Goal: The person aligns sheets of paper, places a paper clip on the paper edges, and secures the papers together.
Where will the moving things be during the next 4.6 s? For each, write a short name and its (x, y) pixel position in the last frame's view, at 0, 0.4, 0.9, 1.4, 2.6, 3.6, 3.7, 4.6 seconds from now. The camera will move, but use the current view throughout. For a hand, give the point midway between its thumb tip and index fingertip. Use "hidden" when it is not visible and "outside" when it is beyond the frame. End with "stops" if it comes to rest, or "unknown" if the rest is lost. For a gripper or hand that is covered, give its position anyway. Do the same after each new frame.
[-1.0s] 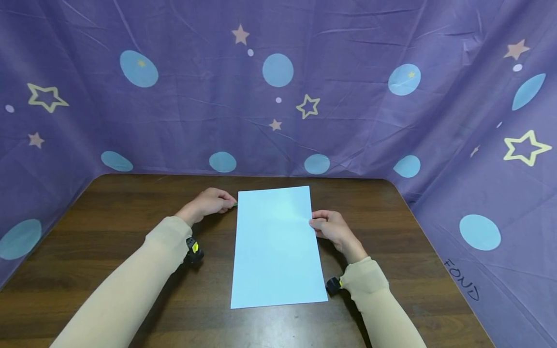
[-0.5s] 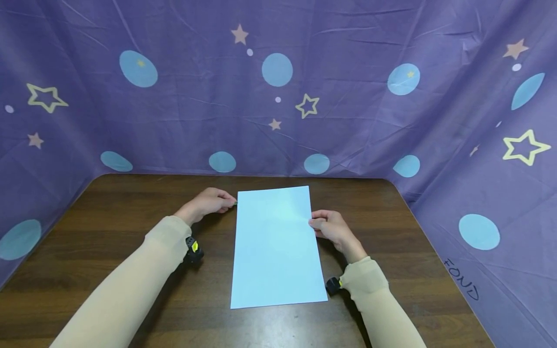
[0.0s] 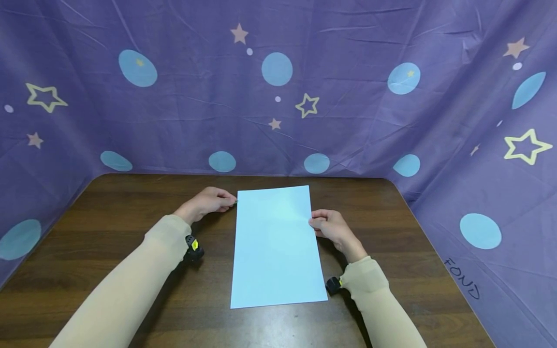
right hand: (304, 218) (303, 219) (303, 219) (302, 219) (302, 219) (297, 203) (298, 204) (301, 206)

